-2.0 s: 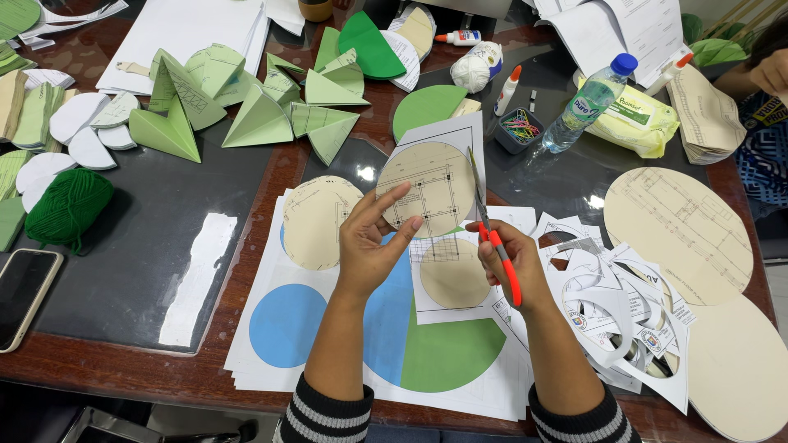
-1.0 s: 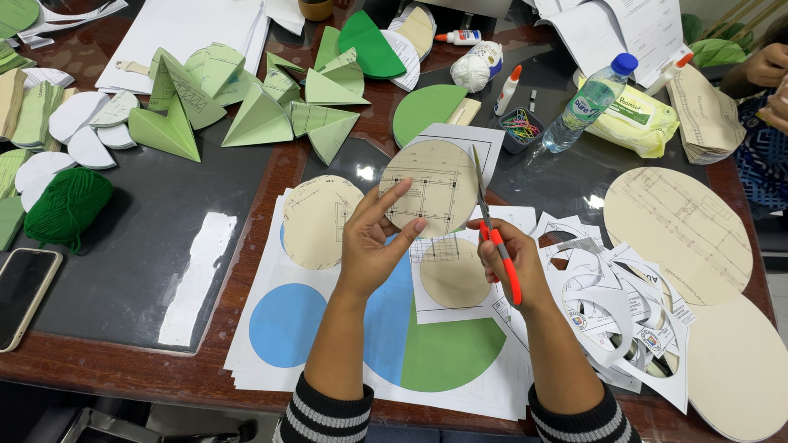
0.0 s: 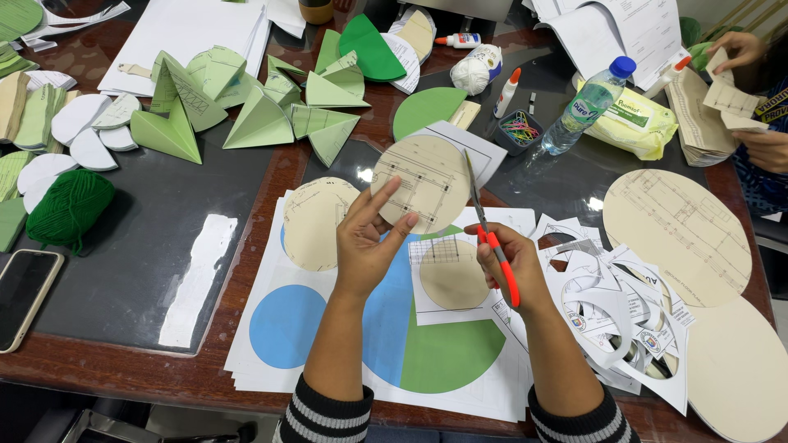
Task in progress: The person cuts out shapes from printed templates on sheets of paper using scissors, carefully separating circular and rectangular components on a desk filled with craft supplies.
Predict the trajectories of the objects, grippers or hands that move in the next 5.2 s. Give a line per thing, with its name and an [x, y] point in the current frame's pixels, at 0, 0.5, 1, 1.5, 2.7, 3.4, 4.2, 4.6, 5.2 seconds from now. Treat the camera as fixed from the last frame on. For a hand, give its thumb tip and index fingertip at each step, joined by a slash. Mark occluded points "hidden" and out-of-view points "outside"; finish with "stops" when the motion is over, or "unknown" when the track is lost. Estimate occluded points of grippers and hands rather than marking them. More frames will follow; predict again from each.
white paper offcut: [484, 155] [489, 167] [485, 171] [491, 184] [485, 191] [477, 193] [473, 194] [431, 242] [434, 247]

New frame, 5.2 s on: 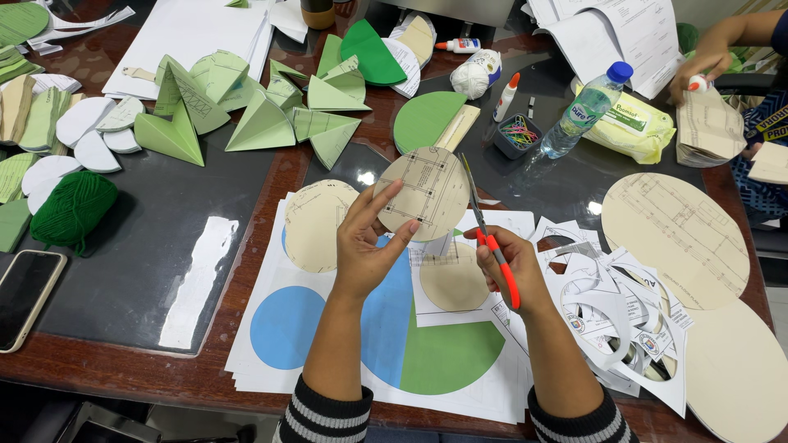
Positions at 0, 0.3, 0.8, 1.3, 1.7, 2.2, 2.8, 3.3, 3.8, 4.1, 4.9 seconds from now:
orange-handled scissors: [486, 236] [484, 237] [489, 229] [485, 226] [509, 217] [552, 219] [531, 213] [525, 212] [514, 216] [491, 221] [467, 229]
beige paper circle with floor plan: [422, 193] [417, 193] [327, 189] [320, 224] stops
white paper offcut: [435, 249] [444, 248] [441, 213] [441, 213] [449, 192] [523, 309] hidden hidden hidden hidden hidden
white sheet with beige circle and grid print: [453, 281] [453, 281] [453, 281] [453, 281] [453, 281] [453, 281] [453, 281] [458, 278] [442, 246] [450, 240] [441, 237]
white sheet with beige circle and text: hidden hidden hidden hidden hidden hidden hidden hidden [493, 287] [471, 288] [476, 236]
left hand: [416, 225]/[401, 181] [411, 222]/[398, 180] [325, 208]/[311, 179] [405, 251]/[374, 233] [415, 232]/[408, 228] [508, 328]/[514, 311] [432, 301]/[409, 251] [432, 296]/[414, 236] [411, 237]/[404, 204] [421, 238]/[417, 202] [421, 235]/[411, 208]
right hand: [476, 244]/[466, 239] [472, 246]/[464, 241] [468, 239]/[475, 232] [465, 238]/[483, 228] [487, 221]/[502, 209] [531, 216]/[541, 208] [515, 211]/[514, 207] [508, 210]/[507, 209] [493, 218]/[497, 211] [468, 232]/[484, 216] [451, 245]/[468, 227]

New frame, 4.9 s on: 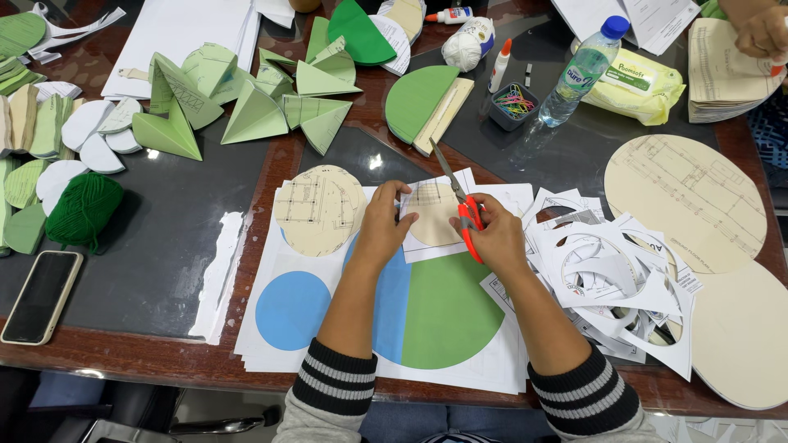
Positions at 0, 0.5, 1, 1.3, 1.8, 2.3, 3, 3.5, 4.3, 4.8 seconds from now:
orange-handled scissors: [465, 206] [511, 191] [548, 194] [506, 197] [480, 211] [478, 213] [480, 209] stops
white sheet with beige circle and grid print: [435, 214] [427, 190] [452, 184] [422, 157] [396, 151] [394, 145] [413, 154] [409, 151] [417, 155] [414, 154]
left hand: [419, 214]/[407, 188] [395, 186]/[393, 185] [427, 204]/[388, 152] [413, 195]/[399, 164] [396, 189]/[380, 155] [380, 181]/[370, 174] [426, 200]/[401, 151] [423, 198]/[400, 153] [427, 202]/[410, 156] [424, 201]/[404, 153]
right hand: [449, 222]/[467, 203] [485, 202]/[503, 182] [499, 201]/[525, 183] [493, 200]/[483, 195] [466, 223]/[462, 213] [460, 226]/[461, 214] [468, 217]/[459, 212] [470, 217]/[463, 216] stops

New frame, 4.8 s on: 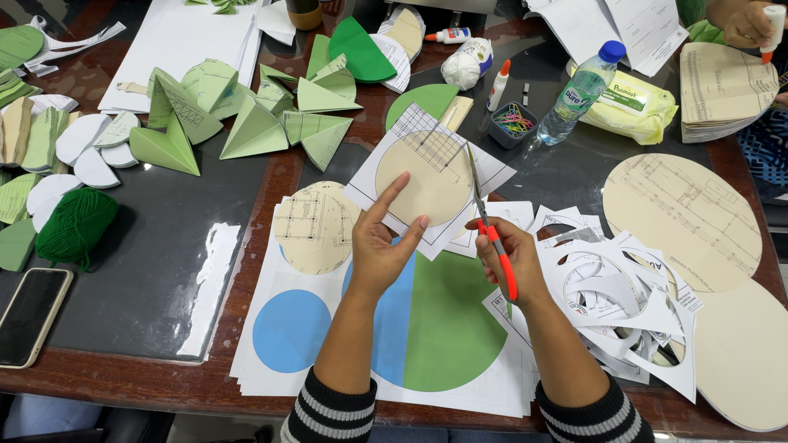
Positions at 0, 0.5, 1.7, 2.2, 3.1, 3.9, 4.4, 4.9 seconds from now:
white sheet with beige circle and grid print: [424, 180] [420, 175] [424, 184] [420, 182] [425, 187] [423, 182] [426, 159] [440, 174]
left hand: [428, 221]/[407, 174] [418, 216]/[399, 176] [423, 220]/[402, 175] [416, 216]/[394, 173] [415, 222]/[398, 175] [414, 233]/[375, 161] [407, 208]/[386, 176] [440, 220]/[421, 184]

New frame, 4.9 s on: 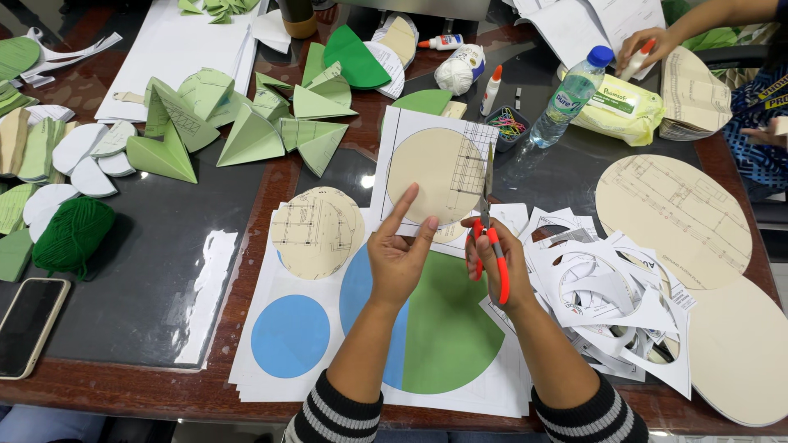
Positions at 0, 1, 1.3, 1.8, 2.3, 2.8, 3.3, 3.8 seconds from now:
left hand: [435, 222]/[416, 186] [430, 219]/[412, 183] [427, 218]/[409, 183] [418, 216]/[400, 182] [423, 216]/[404, 184] [423, 216]/[404, 183] [408, 210]/[395, 183] [419, 213]/[396, 174]

